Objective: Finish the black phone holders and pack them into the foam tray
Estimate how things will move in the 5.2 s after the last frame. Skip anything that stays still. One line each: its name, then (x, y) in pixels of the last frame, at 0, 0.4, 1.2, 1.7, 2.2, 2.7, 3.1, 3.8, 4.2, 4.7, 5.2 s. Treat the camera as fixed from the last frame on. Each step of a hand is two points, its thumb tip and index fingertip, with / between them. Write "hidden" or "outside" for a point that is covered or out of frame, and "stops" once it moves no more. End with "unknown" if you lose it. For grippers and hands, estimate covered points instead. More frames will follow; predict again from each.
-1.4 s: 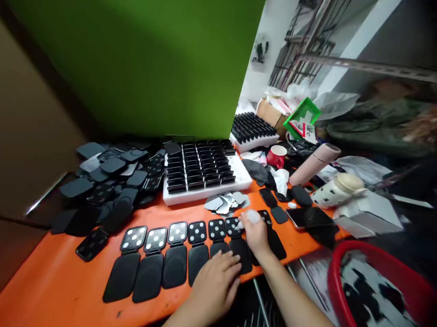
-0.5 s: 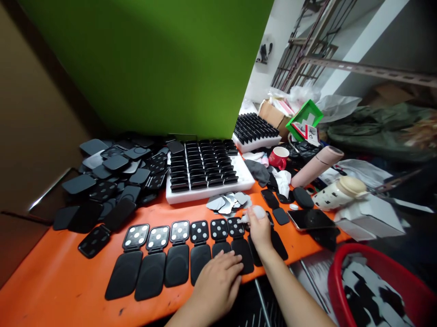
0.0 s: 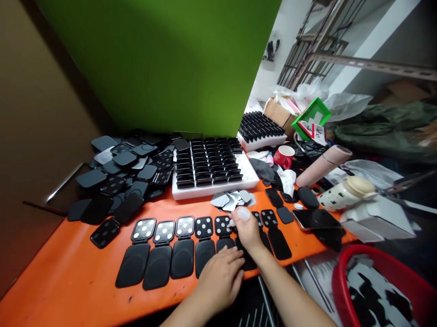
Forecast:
small white glue bottle: (241, 215) (237, 212) (219, 215) (217, 210) (198, 213) (195, 207) (196, 208) (177, 211) (176, 208) (154, 212) (150, 206)
left hand: (241, 273)/(249, 263) (241, 275)/(249, 264) (211, 274)/(218, 277) (211, 273)/(218, 277) (208, 274)/(215, 278) (208, 273)/(215, 277) (202, 278)/(208, 281) (175, 267)/(176, 277) (172, 264)/(175, 277) (152, 256)/(145, 277) unknown
right hand: (234, 213)/(234, 216) (231, 207)/(232, 208) (212, 213)/(213, 216) (210, 208)/(210, 210) (191, 210)/(190, 216) (188, 204)/(188, 211) (188, 205)/(188, 211) (167, 212)/(169, 217) (166, 207)/(168, 212) (143, 213)/(148, 219) (139, 206)/(145, 211)

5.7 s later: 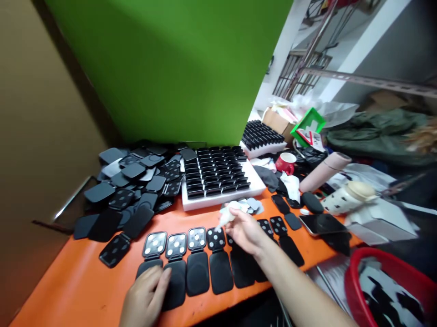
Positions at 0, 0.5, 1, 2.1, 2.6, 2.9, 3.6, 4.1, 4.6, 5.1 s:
small white glue bottle: (226, 216) (253, 203) (272, 193) stops
black square pad: hidden hidden hidden (288, 217) (282, 224) stops

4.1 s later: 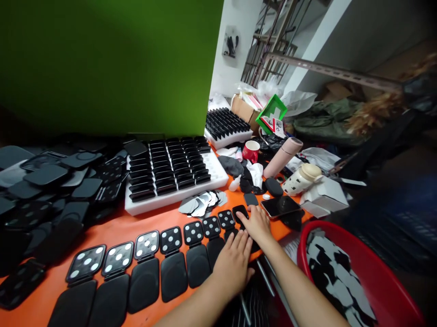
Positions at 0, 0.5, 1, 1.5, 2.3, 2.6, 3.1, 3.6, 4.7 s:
black square pad: hidden hidden hidden hidden hidden hidden (228, 203) (226, 220) (224, 219)
left hand: (258, 270)/(254, 239) (257, 270)/(254, 239) (258, 272)/(256, 246) (260, 278)/(257, 243) (249, 282)/(253, 259) (242, 287)/(244, 267) (245, 290)/(242, 251) (246, 286)/(239, 247) (247, 284)/(239, 246)
right hand: (241, 212)/(248, 211) (244, 210)/(247, 209) (221, 202)/(216, 201) (249, 229)/(237, 220) (180, 215)/(186, 209) (182, 213)/(188, 211) (232, 205)/(233, 210) (232, 218)/(236, 224) (226, 219)/(235, 221)

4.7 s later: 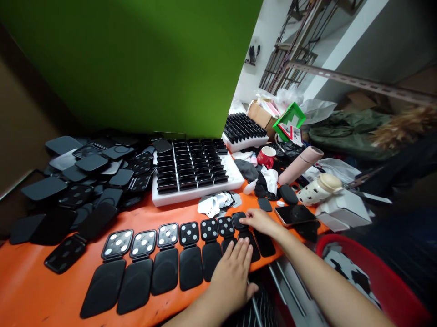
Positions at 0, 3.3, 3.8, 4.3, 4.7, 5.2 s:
black square pad: hidden hidden (209, 207) (207, 207) (229, 195) (237, 219)
left hand: (262, 285)/(254, 247) (210, 208)/(207, 202) (202, 206)/(201, 198) (198, 207)/(197, 199) (202, 212)/(209, 200) (242, 274)/(246, 253)

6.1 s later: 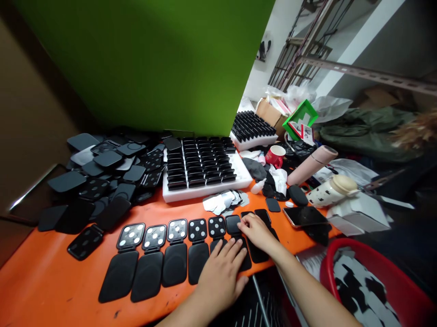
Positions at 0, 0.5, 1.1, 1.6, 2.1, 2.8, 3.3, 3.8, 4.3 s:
black square pad: hidden hidden hidden hidden hidden hidden (226, 201) (231, 193) (245, 200)
right hand: (241, 222)/(244, 229) (236, 223)/(242, 227) (248, 233)/(236, 227) (226, 214)/(222, 214) (212, 208)/(211, 205) (233, 195)/(234, 196) (224, 196)/(227, 199) (234, 191)/(239, 194) (252, 199)/(255, 204)

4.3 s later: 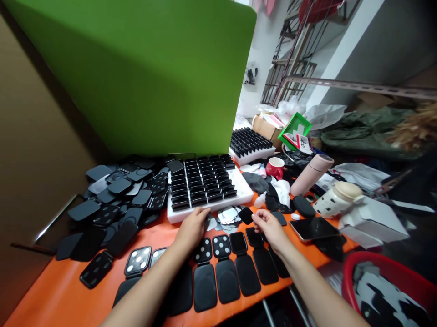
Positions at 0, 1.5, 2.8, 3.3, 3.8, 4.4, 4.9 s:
black square pad: (246, 215) (249, 226) (221, 246) (221, 246) (220, 246) (219, 243) (220, 247)
left hand: (203, 218)/(211, 208) (211, 219)/(222, 208) (235, 300)/(237, 275) (236, 300)/(238, 276) (235, 299)/(237, 275) (235, 297)/(239, 279) (236, 301)/(238, 276)
right hand: (252, 214)/(256, 219) (257, 224)/(260, 230) (227, 245)/(234, 250) (226, 243)/(233, 245) (221, 239)/(229, 242) (219, 259)/(212, 252) (214, 226)/(211, 216)

